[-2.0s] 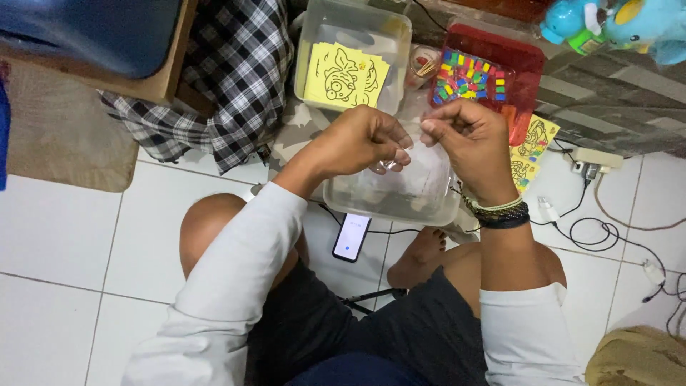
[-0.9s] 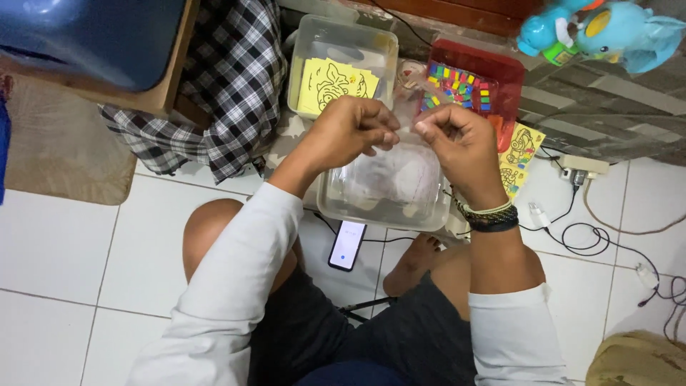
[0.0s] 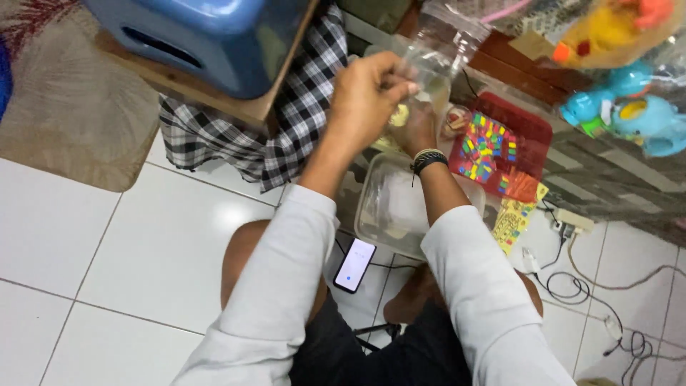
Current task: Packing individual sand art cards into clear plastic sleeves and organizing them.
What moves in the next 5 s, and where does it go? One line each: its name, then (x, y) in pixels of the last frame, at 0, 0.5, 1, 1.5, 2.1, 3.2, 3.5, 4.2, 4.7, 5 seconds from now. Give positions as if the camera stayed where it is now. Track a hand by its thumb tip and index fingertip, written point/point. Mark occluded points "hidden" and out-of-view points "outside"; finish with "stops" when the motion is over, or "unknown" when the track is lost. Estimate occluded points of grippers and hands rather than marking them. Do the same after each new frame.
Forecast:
clear plastic sleeve: (434, 59) (437, 59) (439, 61) (452, 105) (493, 176) (498, 169) (497, 170) (486, 185) (475, 194) (461, 200)
yellow fish sand art card: (394, 120) (397, 125) (400, 130) (555, 128) (647, 152) (527, 179) (522, 181) (508, 197) (494, 206) (476, 213)
left hand: (411, 92)/(411, 80) (415, 91)/(413, 78) (415, 90)/(419, 73) (432, 130)/(430, 120) (473, 184)/(472, 177) (466, 183)/(463, 174) (462, 182)/(460, 172) (455, 196)/(456, 188) (449, 202)/(452, 193) (447, 202)/(453, 193)
right hand: (389, 122)/(401, 101) (400, 97)/(410, 85) (417, 123)/(424, 121) (563, 148)/(578, 140) (616, 160)/(625, 154) (535, 160)/(547, 157) (534, 166)/(541, 163) (507, 177)/(510, 177) (496, 187)/(497, 187) (476, 201)/(479, 198)

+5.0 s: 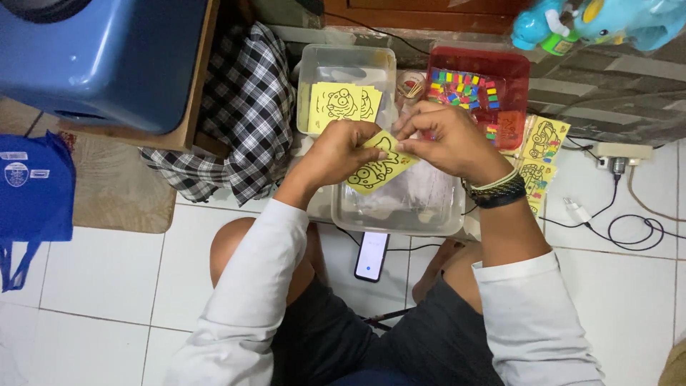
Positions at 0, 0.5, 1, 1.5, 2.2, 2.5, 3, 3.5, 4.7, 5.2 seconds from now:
clear plastic sleeve: (388, 153) (392, 98) (393, 99) (396, 106) (388, 91) (391, 89) (392, 85) (376, 74) (367, 64) (385, 74)
yellow fish sand art card: (381, 162) (395, 95) (395, 102) (379, 110) (368, 99) (371, 96) (372, 89) (352, 84) (344, 77) (356, 85)
strip of colored sand packets: hidden hidden hidden hidden hidden hidden hidden hidden (458, 79) (493, 71)
left hand: (379, 160)/(383, 149) (367, 111)/(363, 96) (360, 107)/(358, 98) (369, 111)/(364, 103) (358, 98)/(353, 95) (357, 94)/(356, 87) (357, 89)/(358, 76) (339, 83)/(339, 80) (328, 75)/(328, 71) (342, 83)/(341, 78)
right hand: (401, 150)/(401, 146) (434, 94)/(439, 92) (429, 98)/(438, 96) (414, 112)/(421, 106) (441, 79)/(434, 92) (421, 101)/(425, 103) (448, 89)/(448, 92) (459, 117)/(468, 108) (478, 86)/(478, 82) (513, 72)/(521, 74)

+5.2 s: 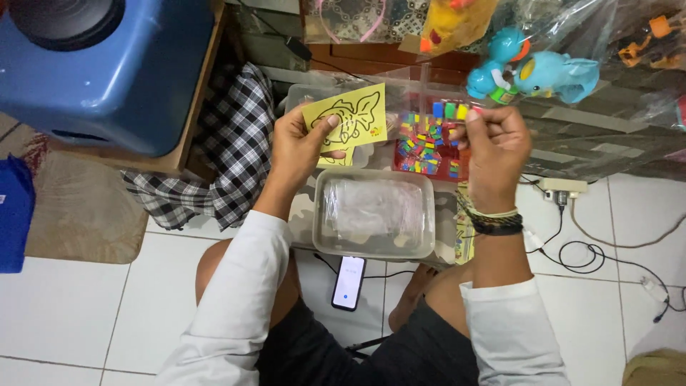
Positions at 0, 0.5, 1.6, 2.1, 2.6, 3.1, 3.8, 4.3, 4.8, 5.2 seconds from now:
clear plastic sleeve: (370, 110) (373, 116) (382, 131) (376, 123) (380, 126) (385, 132) (388, 132) (390, 129) (388, 122) (393, 116)
yellow fish sand art card: (345, 118) (349, 122) (367, 133) (360, 125) (360, 129) (367, 134) (374, 134) (375, 132) (371, 126) (374, 121)
strip of colored sand packets: (456, 112) (424, 122) (378, 138) (370, 131) (370, 136) (374, 142) (365, 150) (362, 149) (362, 144) (365, 141)
left hand: (334, 116)/(332, 112) (339, 119)/(337, 114) (358, 132)/(356, 125) (351, 122)/(348, 118) (347, 131)/(347, 124) (355, 135)/(357, 129) (360, 137)/(362, 133) (361, 134)/(365, 125) (359, 130)/(361, 120) (362, 125)/(362, 117)
right hand: (471, 113)/(477, 114) (439, 119)/(443, 118) (392, 134)/(400, 128) (424, 120)/(408, 116) (387, 175)/(395, 137) (385, 173)/(395, 136) (386, 170)/(388, 140) (389, 165)/(389, 144) (409, 147)/(411, 144) (422, 140)/(425, 142)

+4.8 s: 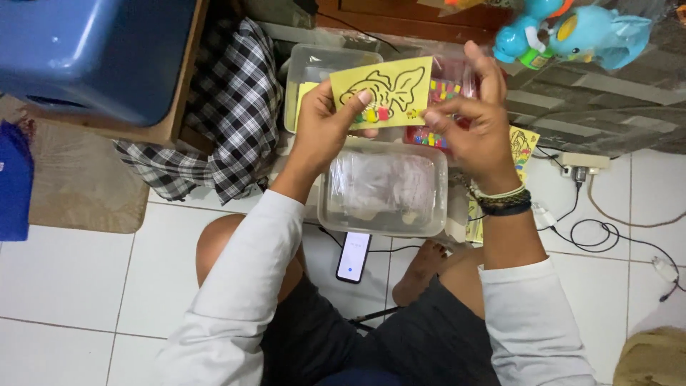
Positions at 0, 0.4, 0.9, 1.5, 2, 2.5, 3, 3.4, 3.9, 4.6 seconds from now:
clear plastic sleeve: (401, 88) (407, 80) (414, 91) (406, 81) (405, 106) (407, 86) (375, 66) (342, 51) (398, 64) (372, 82)
yellow fish sand art card: (382, 93) (386, 86) (393, 95) (384, 86) (393, 107) (390, 88) (356, 69) (319, 58) (376, 81) (364, 100)
strip of colored sand packets: (371, 114) (374, 111) (380, 116) (375, 109) (383, 111) (385, 105) (353, 91) (323, 82) (374, 108) (372, 117)
left hand: (367, 97)/(370, 85) (371, 92)/(372, 82) (377, 99)/(380, 89) (370, 92)/(370, 82) (376, 96)/(379, 89) (382, 96)/(378, 81) (350, 81)/(343, 64) (315, 71)/(308, 63) (369, 95)/(358, 92) (351, 105)/(353, 84)
right hand: (425, 118)/(427, 114) (440, 110)/(443, 112) (408, 137)/(401, 112) (434, 106)/(436, 114) (440, 95)/(460, 86) (446, 87)/(451, 92) (453, 80)/(454, 84) (511, 47)/(500, 57) (419, 84)/(418, 88) (419, 90)/(415, 86)

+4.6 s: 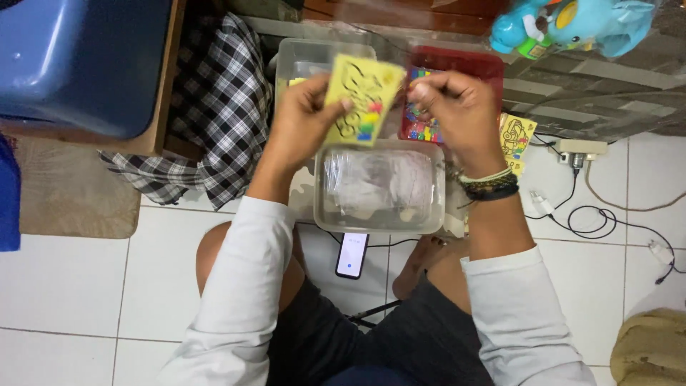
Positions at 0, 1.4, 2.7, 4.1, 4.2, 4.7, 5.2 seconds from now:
clear plastic sleeve: (370, 81) (338, 59) stops
yellow fish sand art card: (361, 101) (333, 86) stops
strip of colored sand packets: (370, 119) (345, 107) stops
left hand: (348, 106)/(350, 84) (319, 93)/(321, 72) (322, 93)/(324, 76) (324, 94)/(326, 74) (324, 95)/(326, 75) (323, 94)/(327, 79) (320, 93)/(322, 73)
right hand: (420, 91)/(416, 86) (396, 103)/(384, 95) (399, 78)/(396, 68) (398, 81)/(401, 81) (398, 79)/(399, 78) (394, 87)/(385, 79) (395, 79)/(400, 81)

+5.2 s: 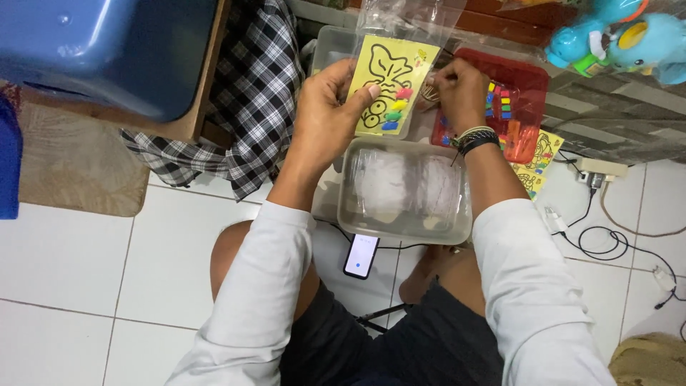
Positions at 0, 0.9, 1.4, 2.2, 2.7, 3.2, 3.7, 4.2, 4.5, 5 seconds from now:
clear plastic sleeve: (398, 62) (401, 65) (430, 100) (443, 115) (444, 107) (449, 100) (448, 76) stops
yellow fish sand art card: (390, 86) (390, 93) (414, 118) (424, 129) (425, 127) (427, 122) (435, 107) stops
strip of colored sand packets: (397, 109) (395, 115) (407, 134) (420, 152) (419, 152) (423, 144) (442, 131) (448, 128) (443, 130) (442, 130)
small wooden stick: hidden (468, 61) (523, 81) (451, 116) (441, 120) (442, 116) (459, 101) (463, 100) (463, 102) (461, 118)
left hand: (371, 93)/(376, 71) (373, 96)/(378, 79) (396, 119)/(406, 105) (407, 132)/(418, 117) (408, 132)/(417, 118) (410, 123)/(415, 114) (424, 114)/(426, 97) (431, 112)/(436, 100) (417, 115)/(428, 95) (425, 113)/(430, 97)
right hand: (433, 80)/(439, 82) (479, 53)/(482, 44) (549, 80)/(567, 79) (464, 110)/(472, 100) (462, 112)/(465, 100) (478, 105)/(488, 83) (478, 102)/(480, 95) (480, 98)/(478, 100) (480, 105)/(480, 98) (475, 104)/(478, 98)

